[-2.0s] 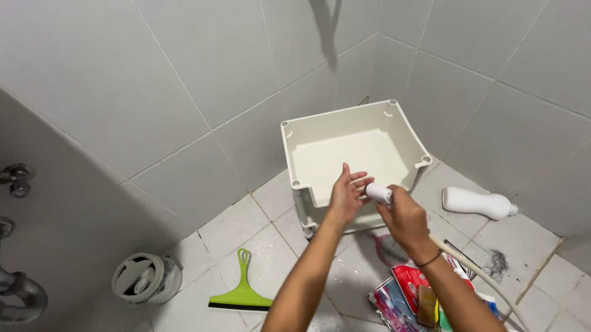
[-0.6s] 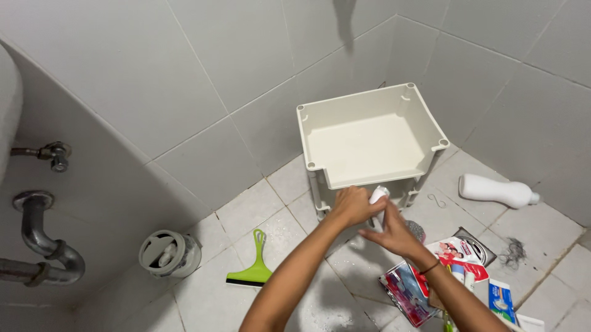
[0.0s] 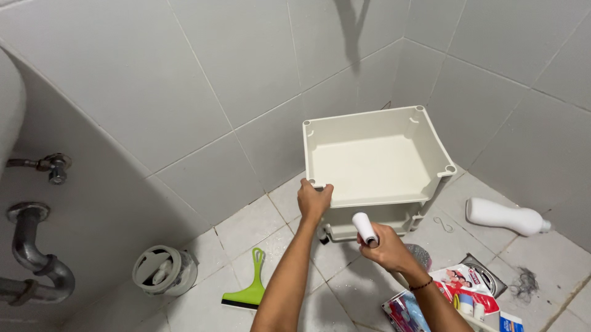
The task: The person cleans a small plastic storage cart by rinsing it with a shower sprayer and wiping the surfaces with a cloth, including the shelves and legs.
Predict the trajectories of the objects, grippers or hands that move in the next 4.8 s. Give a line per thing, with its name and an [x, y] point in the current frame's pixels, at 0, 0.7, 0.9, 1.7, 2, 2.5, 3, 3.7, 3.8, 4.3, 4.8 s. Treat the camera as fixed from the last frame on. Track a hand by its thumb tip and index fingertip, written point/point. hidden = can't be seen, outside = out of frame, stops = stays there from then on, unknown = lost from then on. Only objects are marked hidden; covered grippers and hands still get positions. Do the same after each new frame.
white plastic storage cart: [374, 171] [382, 169] [381, 158] stops
white handheld sprayer with hose: [367, 232] [360, 225] [360, 222] [359, 223] [357, 224] [421, 214] [413, 214] [461, 167] [448, 171] [395, 176] [435, 173]
left hand: [329, 187]/[311, 185] [310, 159]/[308, 159] [327, 151]/[334, 149] [317, 160]/[313, 156] [316, 156]/[315, 156] [395, 197]/[391, 187] [406, 197]/[411, 198] [414, 205]/[413, 195] [413, 201]/[413, 195] [389, 180]/[390, 176] [408, 205]/[404, 196]
right hand: [363, 249]/[363, 243] [358, 244]/[357, 239] [358, 241]/[358, 235] [357, 244]/[358, 239] [355, 243]/[360, 242] [415, 233]/[415, 232] [408, 234]/[410, 233] [446, 187]/[447, 183] [441, 190]/[440, 185] [388, 198]/[387, 195] [423, 187]/[425, 187]

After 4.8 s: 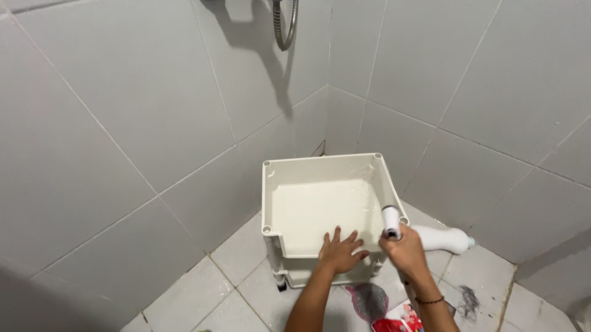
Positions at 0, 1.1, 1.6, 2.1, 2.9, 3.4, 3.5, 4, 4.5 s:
white handheld sprayer with hose: [392, 224] [349, 267] [330, 259] [319, 289] [320, 303] [332, 284] [329, 284] [321, 282] [310, 297]
left hand: [369, 254]/[362, 242] [332, 201]/[339, 199] [301, 216]/[308, 210] [298, 248]/[307, 244] [303, 233]/[309, 228] [339, 293]/[345, 278] [341, 292]/[345, 282] [333, 287]/[334, 296] [320, 305]/[321, 301]
right hand: [383, 240]/[385, 240] [348, 287]/[349, 281] [327, 285]/[328, 278] [320, 309]/[324, 303] [320, 316]/[325, 303] [333, 303]/[334, 291] [330, 309]/[329, 283] [324, 254]/[317, 255] [324, 246]/[318, 248]

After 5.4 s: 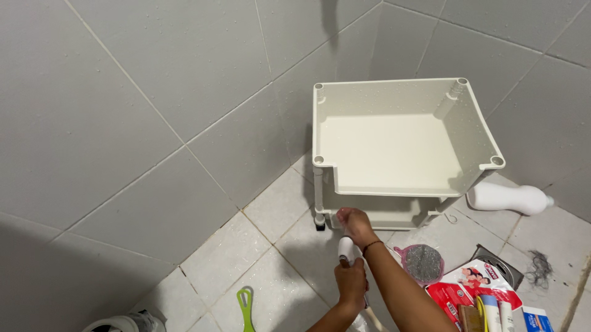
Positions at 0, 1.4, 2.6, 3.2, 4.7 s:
white plastic storage cart: [395, 154] [395, 154] [395, 154] [391, 149] [434, 138]
white handheld sprayer with hose: [346, 252] [408, 250] [403, 190] [392, 212] [466, 211]
left hand: [361, 260]/[360, 267] [422, 264]/[420, 268] [416, 205]/[415, 207] [348, 186]/[311, 173] [437, 132]/[441, 133]
right hand: [347, 211]/[341, 210] [416, 209]/[411, 206] [383, 202]/[400, 205] [383, 221]/[385, 218] [458, 223]/[460, 225]

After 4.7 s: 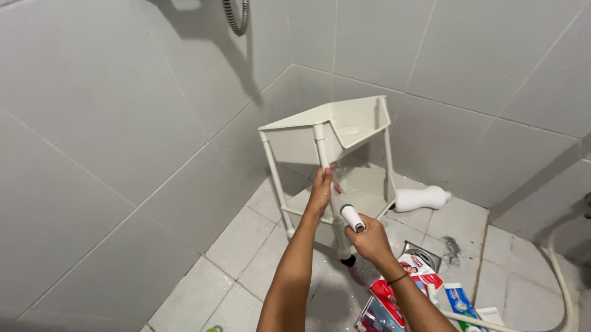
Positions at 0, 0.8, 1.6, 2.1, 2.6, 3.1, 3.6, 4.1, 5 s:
white plastic storage cart: [332, 171] [328, 189] [304, 190] [319, 202] [323, 193] [324, 195] [343, 193] [355, 189] [355, 189]
white handheld sprayer with hose: [353, 219] [359, 229] [388, 221] [406, 222] [394, 216] [364, 199] [355, 218] [337, 226] [319, 224]
left hand: [328, 168]/[335, 166] [299, 151]/[309, 159] [337, 156]/[327, 158] [362, 177]/[351, 177] [378, 190]/[371, 189] [320, 198]/[291, 188] [323, 191]/[313, 182] [286, 197]/[287, 191] [301, 208]/[309, 214]
right hand: [349, 230]/[352, 230] [354, 237]/[356, 237] [382, 232]/[384, 235] [397, 230]/[398, 233] [386, 224]/[388, 228] [359, 208]/[360, 210] [351, 232]/[350, 230] [335, 236]/[336, 238] [315, 239]/[318, 240]

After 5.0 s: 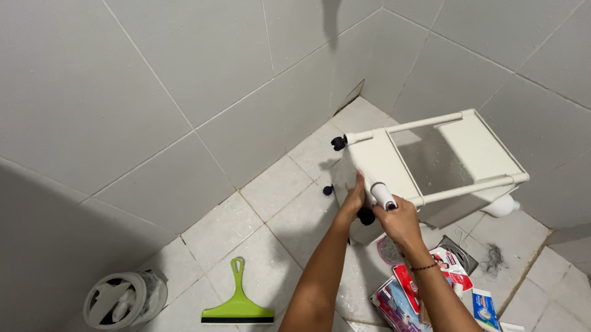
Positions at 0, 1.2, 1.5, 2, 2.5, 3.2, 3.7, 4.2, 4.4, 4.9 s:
white plastic storage cart: [425, 172] [425, 172] [425, 172] [425, 172] [425, 172] [429, 162] [411, 162] [384, 162] [391, 165] [392, 172]
white handheld sprayer with hose: [384, 196] [397, 251] [386, 252] [397, 253] [433, 238] [427, 236] [424, 234] [396, 235] [384, 234] [412, 248]
left hand: [358, 172]/[361, 180] [356, 208]/[373, 209] [355, 210]/[371, 212] [336, 201]/[337, 205] [436, 205]/[420, 169] [406, 201]/[415, 180] [357, 190]/[352, 167] [322, 205]/[309, 180] [327, 213]/[314, 192] [331, 216]/[321, 203]
right hand: [377, 210]/[378, 212] [391, 255]/[396, 256] [382, 258]/[388, 260] [392, 259]/[396, 261] [425, 249]/[430, 254] [419, 245]/[421, 250] [420, 245]/[419, 247] [393, 248]/[390, 246] [378, 249]/[378, 246] [403, 259]/[407, 263]

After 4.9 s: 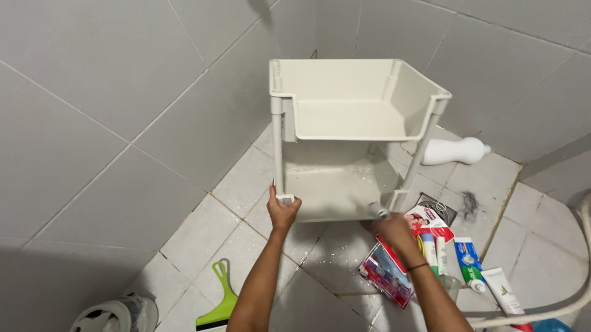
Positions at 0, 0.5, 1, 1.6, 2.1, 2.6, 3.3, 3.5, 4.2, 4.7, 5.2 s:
white plastic storage cart: [349, 140] [338, 140] [345, 140] [357, 140] [349, 130] [349, 130] [354, 122] [352, 116] [340, 116] [339, 138] [345, 122]
white handheld sprayer with hose: [380, 212] [422, 181] [406, 113] [319, 113] [321, 41] [463, 93] [556, 143] [491, 143] [395, 161] stops
left hand: [296, 197]/[284, 186] [299, 201]/[287, 193] [313, 203]/[299, 196] [325, 204]/[300, 193] [355, 179]/[362, 179] [356, 142]/[362, 139] [381, 170]/[398, 161] [368, 172]/[390, 163] [368, 165]/[380, 155] [283, 181]/[255, 171] [290, 123]/[288, 119]
right hand: [374, 224]/[379, 228] [412, 203]/[417, 210] [417, 177]/[419, 183] [343, 196]/[347, 194] [337, 184]/[338, 180] [388, 191]/[392, 194] [503, 166]/[499, 168] [452, 158]/[452, 164] [386, 175]/[388, 165] [388, 176]/[384, 176] [384, 174]/[385, 172]

